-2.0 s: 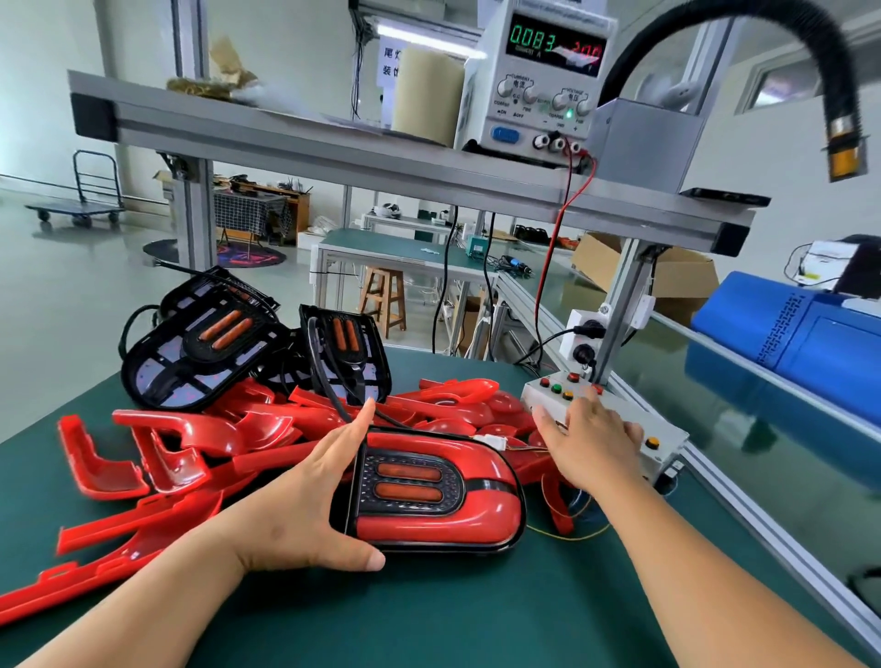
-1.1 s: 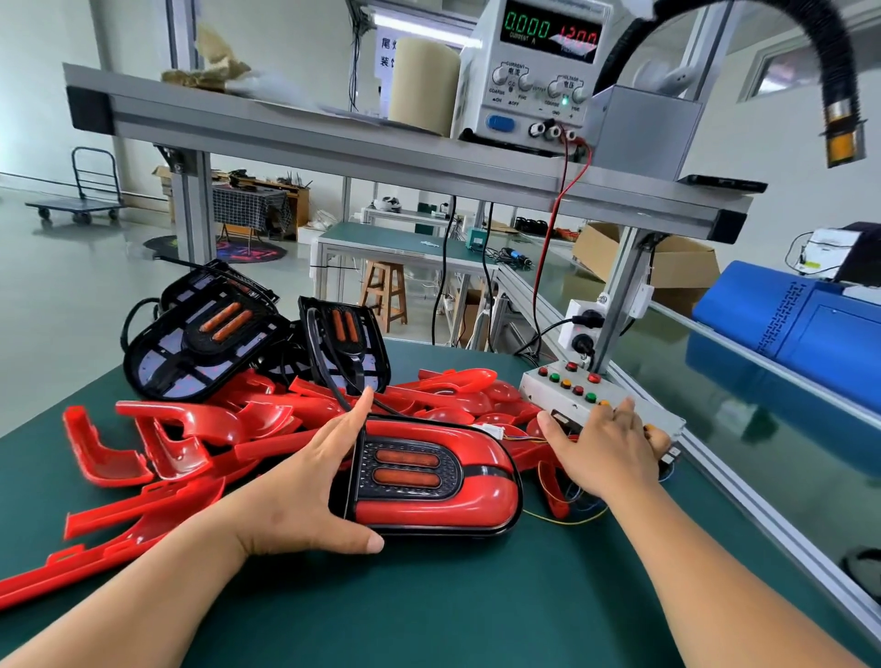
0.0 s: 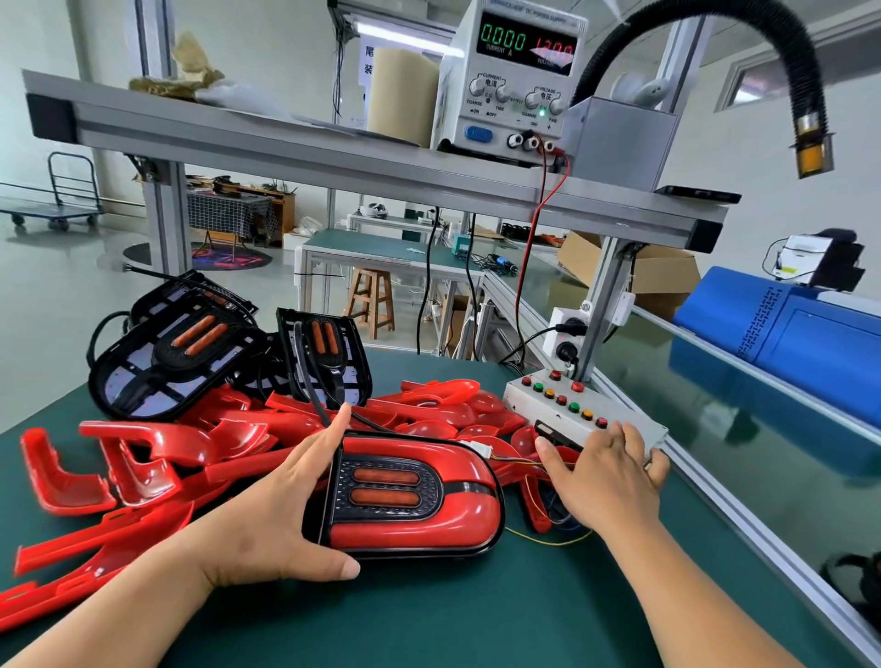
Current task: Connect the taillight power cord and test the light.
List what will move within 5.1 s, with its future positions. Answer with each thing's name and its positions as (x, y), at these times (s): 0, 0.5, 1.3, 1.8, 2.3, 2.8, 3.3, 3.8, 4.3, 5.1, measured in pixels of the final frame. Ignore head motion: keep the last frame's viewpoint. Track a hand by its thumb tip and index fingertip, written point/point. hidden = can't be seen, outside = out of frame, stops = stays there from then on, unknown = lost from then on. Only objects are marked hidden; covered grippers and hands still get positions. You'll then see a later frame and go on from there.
right hand: (545, 439)/(603, 435) (548, 436)/(597, 442) (526, 416)/(552, 398) (506, 406)/(538, 388) (507, 407)/(540, 388) (552, 413)/(579, 420) (560, 432)/(607, 422) (560, 435)/(605, 427) (490, 392)/(530, 365) (478, 394)/(512, 390)

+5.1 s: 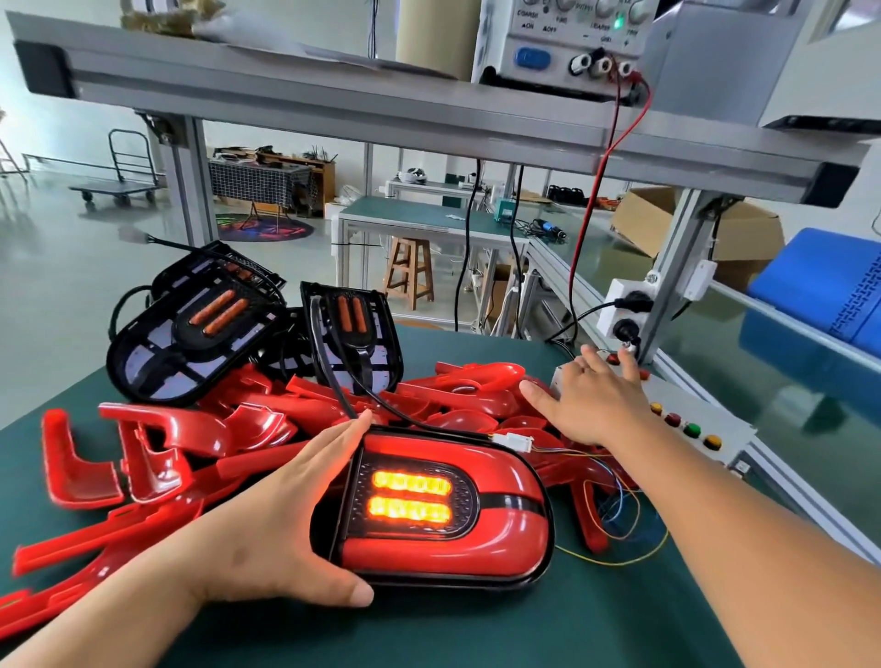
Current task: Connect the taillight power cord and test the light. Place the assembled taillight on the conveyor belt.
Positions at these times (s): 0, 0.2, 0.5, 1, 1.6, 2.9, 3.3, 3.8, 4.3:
assembled red and black taillight: (445, 510) (443, 508) (442, 506) (444, 510) (444, 510) (451, 447) (431, 409) (415, 334) (484, 379)
white test connector with colored wires: (522, 443) (522, 443) (521, 441) (526, 403) (531, 414) hidden hidden hidden hidden
left hand: (370, 618)/(369, 400) (373, 613)/(369, 403) (368, 620)/(363, 401) (453, 396)/(471, 348) (509, 405)/(490, 412) (211, 382)/(223, 396) (394, 366)/(417, 341) (370, 356)/(407, 340) (392, 326)/(428, 342)
right hand: (523, 381)/(562, 375) (530, 377)/(557, 392) (525, 415)/(538, 435) (536, 411)/(536, 418) (541, 420)/(547, 440) (471, 406)/(464, 407) (469, 361)/(433, 383) (473, 273)/(465, 318) (519, 336)/(516, 343)

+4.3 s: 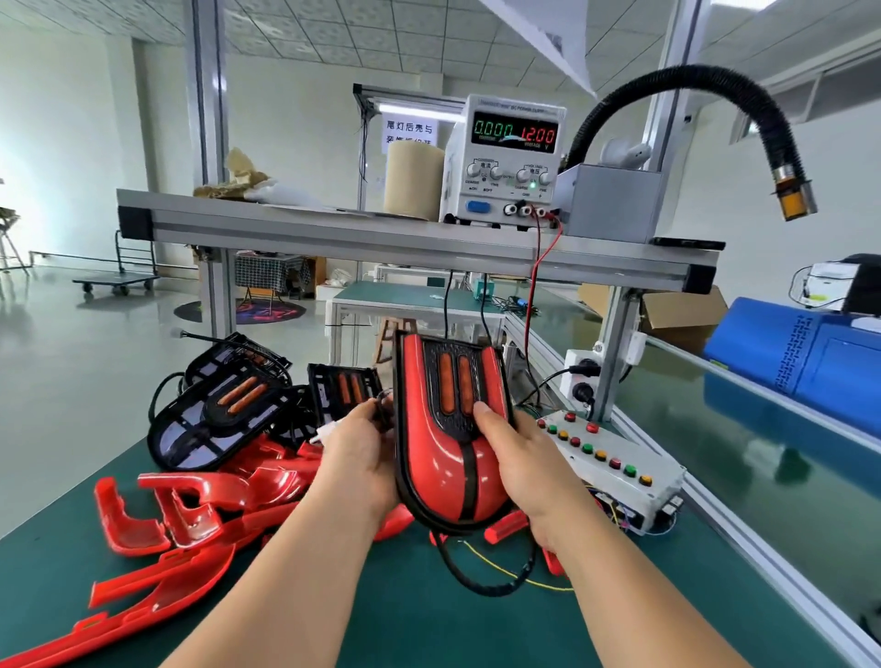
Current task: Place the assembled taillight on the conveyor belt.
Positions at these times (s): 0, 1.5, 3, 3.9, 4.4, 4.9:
assembled red and black taillight: (452, 430) (827, 382) hidden hidden hidden hidden
left hand: (385, 395)/(411, 405) (761, 359)/(781, 375) outside outside outside (453, 400)/(451, 380)
right hand: (473, 397)/(476, 404) outside/(852, 376) unknown

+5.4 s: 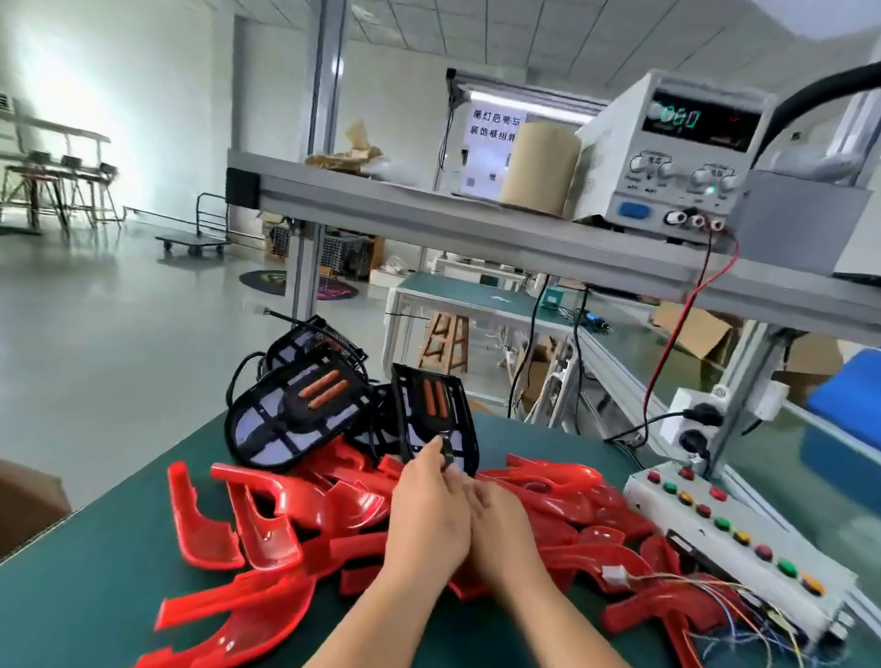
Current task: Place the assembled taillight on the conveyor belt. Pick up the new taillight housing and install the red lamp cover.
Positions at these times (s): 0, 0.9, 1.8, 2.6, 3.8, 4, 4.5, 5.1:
black taillight housing: (435, 417) (447, 416) (531, 400) outside outside stops
red lamp cover: hidden hidden (555, 554) (555, 554) (563, 557) (568, 556) (582, 543) (623, 631)
left hand: (445, 460)/(434, 431) (422, 459)/(402, 435) (433, 422)/(460, 429) (518, 505)/(546, 541) (499, 535)/(494, 568) (502, 536)/(501, 561) (520, 485)/(521, 486) (599, 652)/(647, 637)
right hand: (456, 472)/(441, 511) (492, 431)/(491, 440) (588, 399)/(574, 401) (584, 607)/(564, 614) (624, 557)/(626, 551) (625, 555)/(618, 555) (652, 534)/(638, 515) (688, 565)/(694, 589)

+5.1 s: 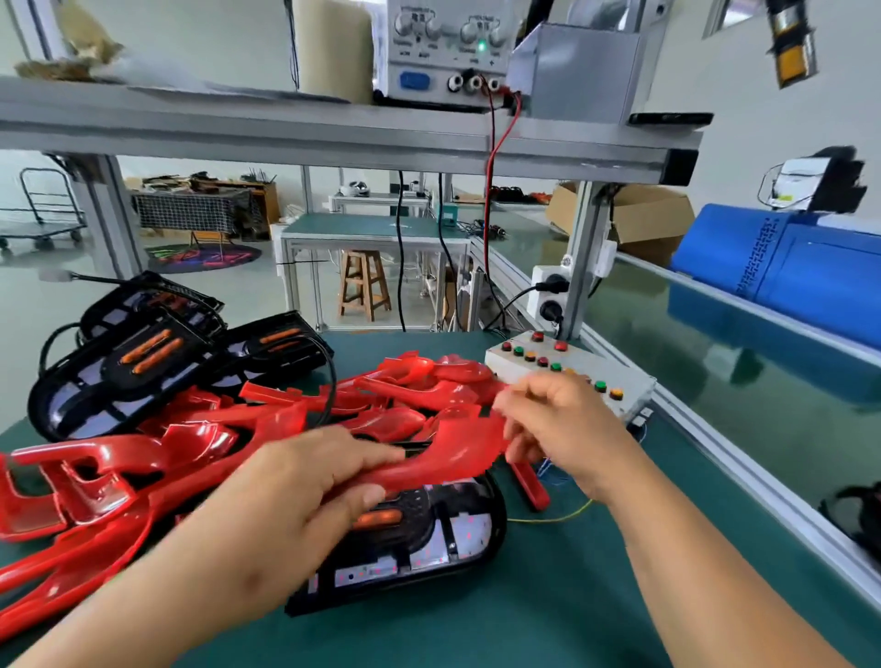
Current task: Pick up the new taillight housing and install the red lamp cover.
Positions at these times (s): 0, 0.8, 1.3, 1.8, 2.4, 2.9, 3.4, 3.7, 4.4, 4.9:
black taillight housing: (406, 530) (395, 504) (396, 506) (374, 505) (403, 421) (405, 425) (402, 423) (421, 470) (412, 501) (412, 503)
red lamp cover: (429, 464) (424, 551) (430, 551) (401, 537) (406, 478) (402, 484) (401, 483) (419, 523) (405, 551) (404, 549)
red lamp cover: hidden hidden hidden hidden hidden hidden hidden hidden (208, 435) (226, 417)
left hand: (384, 482)/(420, 457) (386, 554)/(401, 538) (389, 564)/(414, 535) (340, 562)/(341, 463) (330, 489)/(355, 409) (321, 493)/(325, 410) (316, 490)/(321, 411) (341, 519)/(352, 468) (233, 460)/(232, 440) (232, 416)/(247, 401)
right hand: (493, 400)/(493, 416) (471, 508)/(506, 509) (479, 509)/(509, 502) (444, 493)/(460, 473) (463, 466)/(442, 416) (463, 462)/(444, 408) (458, 461)/(445, 410) (474, 495)/(450, 454) (463, 527)/(453, 452) (465, 521)/(448, 447)

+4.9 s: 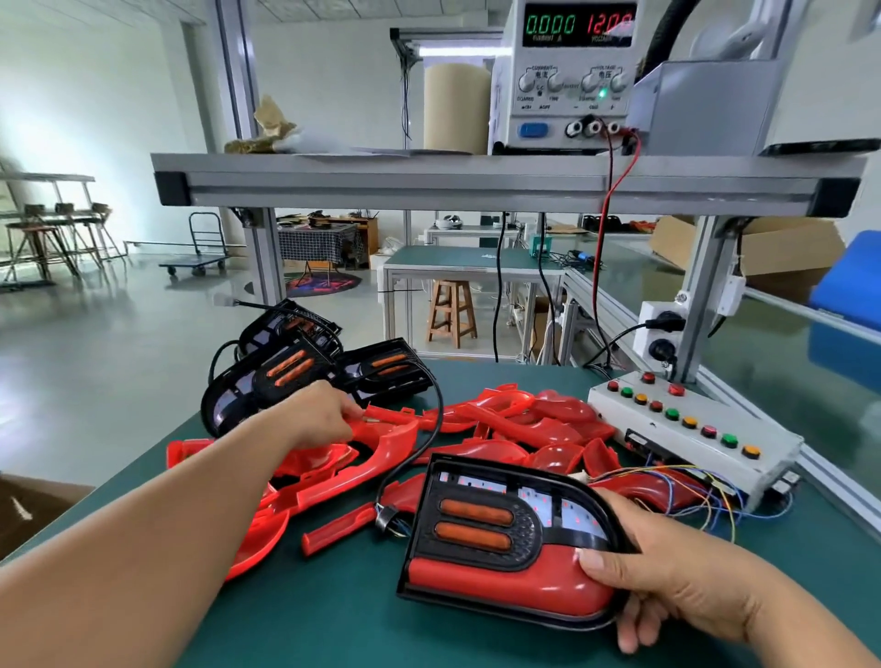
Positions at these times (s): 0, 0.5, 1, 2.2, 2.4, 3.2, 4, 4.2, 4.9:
black taillight housing: (512, 540) (510, 541) (506, 539) (507, 548) (508, 542) (507, 529) (507, 519) (506, 514) (512, 512)
red lamp cover: (509, 587) (509, 586) (503, 584) (508, 591) (509, 589) (509, 584) (509, 573) (509, 569) (516, 567)
red lamp cover: (344, 431) (375, 399) (484, 414) (556, 498) (550, 496) (521, 476) (521, 468) (521, 463) (523, 460)
left hand: (349, 431)/(361, 418) (376, 411)/(367, 404) (489, 424)/(500, 395) (563, 517)/(576, 474) (550, 509)/(581, 474) (451, 456)/(458, 427) (458, 450)/(464, 433) (454, 441)/(465, 431) (439, 428)/(467, 442)
right hand: (579, 569)/(555, 486) (578, 565)/(553, 491) (572, 563)/(560, 506) (572, 566)/(558, 505) (580, 560)/(556, 503) (588, 487)/(553, 489) (587, 478)/(556, 477) stops

